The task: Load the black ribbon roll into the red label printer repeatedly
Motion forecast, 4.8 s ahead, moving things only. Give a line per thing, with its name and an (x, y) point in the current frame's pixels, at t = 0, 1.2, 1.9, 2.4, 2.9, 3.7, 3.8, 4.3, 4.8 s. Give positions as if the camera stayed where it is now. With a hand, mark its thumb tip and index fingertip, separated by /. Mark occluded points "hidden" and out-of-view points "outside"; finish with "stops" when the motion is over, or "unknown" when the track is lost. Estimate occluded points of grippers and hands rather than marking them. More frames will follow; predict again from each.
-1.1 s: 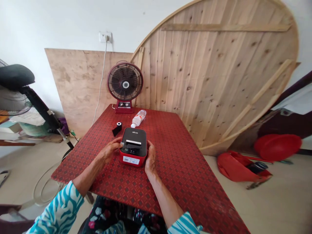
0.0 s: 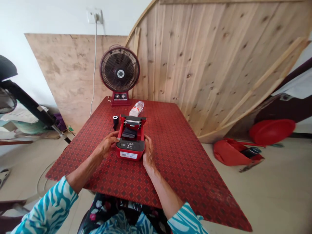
black ribbon roll: (129, 134) (132, 130) (133, 131) (86, 135) (104, 129) (108, 129) stops
left hand: (118, 141)/(121, 133) (131, 134)/(134, 134) (131, 135)/(135, 132) (89, 135)/(85, 131) (106, 130)/(105, 126) (117, 138)/(119, 133) (116, 131)/(118, 128) (113, 122)/(112, 120) (115, 121)/(119, 117)

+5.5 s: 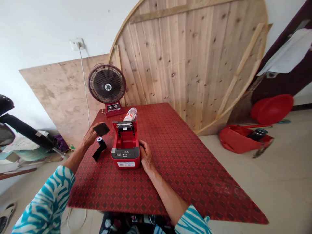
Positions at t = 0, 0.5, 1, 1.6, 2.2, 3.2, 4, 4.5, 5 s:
black ribbon roll: (99, 129) (107, 148) (113, 148) (117, 148) (128, 145) (128, 141) (126, 141) (127, 144) (128, 146)
left hand: (104, 129)/(106, 124) (106, 142)/(111, 141) (111, 146)/(115, 137) (113, 152)/(115, 139) (129, 147)/(132, 142) (126, 144)/(130, 140) (125, 145)/(129, 141) (127, 146)/(131, 143) (124, 148)/(128, 148)

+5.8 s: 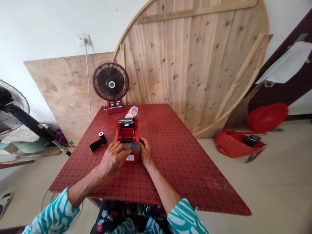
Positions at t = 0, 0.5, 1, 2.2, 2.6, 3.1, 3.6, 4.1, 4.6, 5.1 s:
left hand: (128, 153)/(131, 153) (126, 154)/(132, 153) (126, 154)/(132, 154) (123, 152)/(124, 144) (124, 149)/(124, 142) (113, 147)/(113, 142) (116, 144)/(116, 143) stops
right hand: (140, 143)/(137, 138) (140, 136)/(139, 132) (137, 126)/(136, 123) (141, 141)/(136, 141) (142, 142)/(136, 141) (143, 143)/(139, 137) stops

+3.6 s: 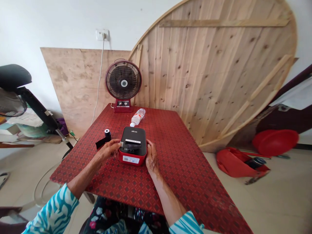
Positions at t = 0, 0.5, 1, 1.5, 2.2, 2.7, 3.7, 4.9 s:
black ribbon roll: hidden hidden hidden hidden (134, 142) (134, 142) (134, 138) (119, 124)
left hand: (122, 143)/(121, 142) (122, 144)/(121, 141) (120, 145)/(123, 142) (121, 144)/(122, 142) (122, 145)/(123, 141) (123, 140)/(121, 136) (131, 139)/(135, 136) (115, 123)/(114, 118)

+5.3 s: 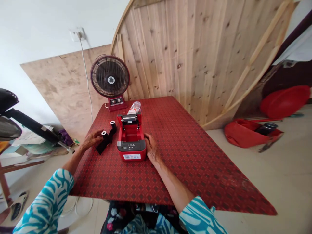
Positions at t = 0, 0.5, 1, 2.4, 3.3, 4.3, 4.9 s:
black ribbon roll: (105, 136) (98, 133) (132, 131) (133, 139) (132, 138) hidden hidden
left hand: (105, 138)/(105, 131) (101, 135)/(100, 132) (129, 135)/(131, 131) (130, 143)/(132, 141) (132, 151)/(133, 150) (128, 153)/(128, 142) (124, 148)/(124, 140)

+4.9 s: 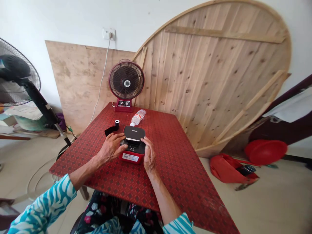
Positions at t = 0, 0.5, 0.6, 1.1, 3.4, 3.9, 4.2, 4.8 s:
black ribbon roll: hidden hidden hidden hidden (132, 140) (131, 138) (130, 136) (119, 117)
left hand: (125, 145)/(126, 138) (129, 142)/(129, 132) (130, 143)/(132, 137) (132, 144)/(133, 144) unknown

